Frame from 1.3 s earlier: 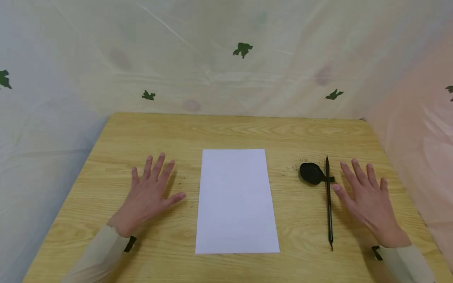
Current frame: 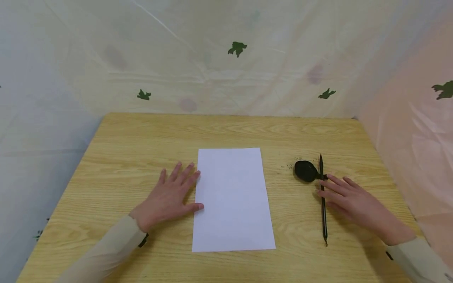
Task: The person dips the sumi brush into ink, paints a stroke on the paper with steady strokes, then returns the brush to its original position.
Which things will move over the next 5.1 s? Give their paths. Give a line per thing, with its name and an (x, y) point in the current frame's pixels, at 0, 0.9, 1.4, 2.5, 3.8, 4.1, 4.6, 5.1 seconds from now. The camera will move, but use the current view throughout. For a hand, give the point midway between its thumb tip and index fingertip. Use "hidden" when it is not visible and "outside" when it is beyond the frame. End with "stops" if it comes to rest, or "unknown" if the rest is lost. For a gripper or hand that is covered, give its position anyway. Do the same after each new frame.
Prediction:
dark sumi ink brush: (323, 197) (324, 199) (331, 192) (374, 161) (348, 143) (346, 143) (346, 143) (358, 147)
right hand: (322, 198) (325, 198) (335, 189) (352, 157) (337, 146) (336, 145) (336, 145) (346, 149)

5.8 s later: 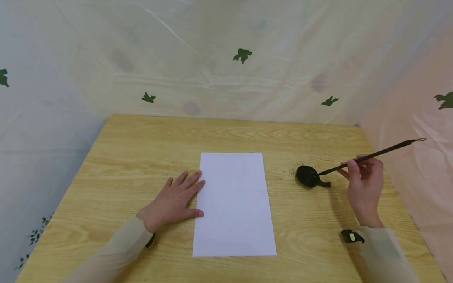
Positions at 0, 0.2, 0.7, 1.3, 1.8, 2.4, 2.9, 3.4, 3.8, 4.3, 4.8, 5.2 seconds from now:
dark sumi ink brush: (365, 158) (366, 158) (375, 160) (367, 157) (366, 156) (367, 157) (376, 155) (366, 156) (355, 157) (355, 156) (362, 156) (366, 156)
right hand: (354, 159) (355, 159) (362, 160) (355, 157) (354, 156) (356, 157) (363, 156) (353, 157) (345, 159) (344, 159) (349, 158) (352, 157)

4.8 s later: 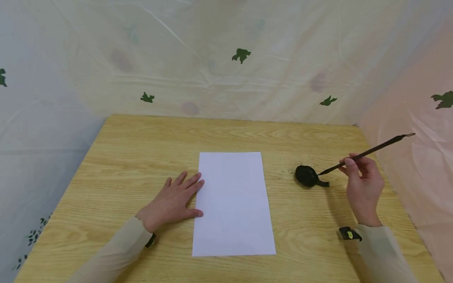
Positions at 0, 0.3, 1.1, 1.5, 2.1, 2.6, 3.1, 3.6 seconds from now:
dark sumi ink brush: (360, 156) (364, 155) (366, 156) (373, 156) (364, 157) (374, 156) (363, 157) hidden
right hand: (348, 157) (351, 156) (353, 157) (358, 157) (351, 158) (358, 157) (341, 158) unknown

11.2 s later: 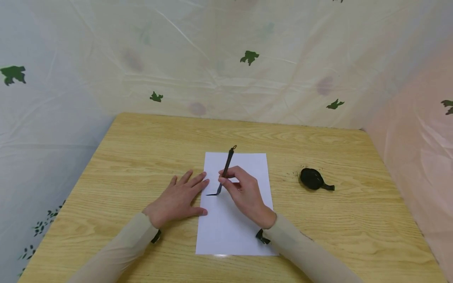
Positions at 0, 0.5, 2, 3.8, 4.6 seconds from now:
dark sumi ink brush: (226, 171) (227, 171) (234, 171) (240, 171) (243, 172)
right hand: (220, 178) (222, 178) (228, 178) (234, 179) (237, 180)

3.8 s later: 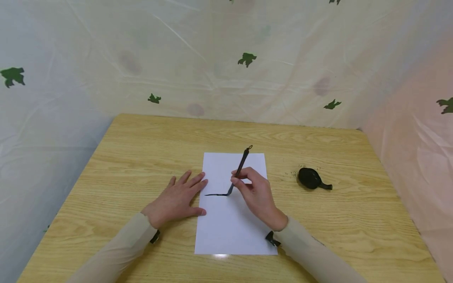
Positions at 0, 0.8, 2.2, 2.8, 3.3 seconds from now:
dark sumi ink brush: (239, 171) (241, 172) (248, 172) (250, 172) (253, 172)
right hand: (232, 179) (235, 180) (241, 181) (244, 181) (246, 180)

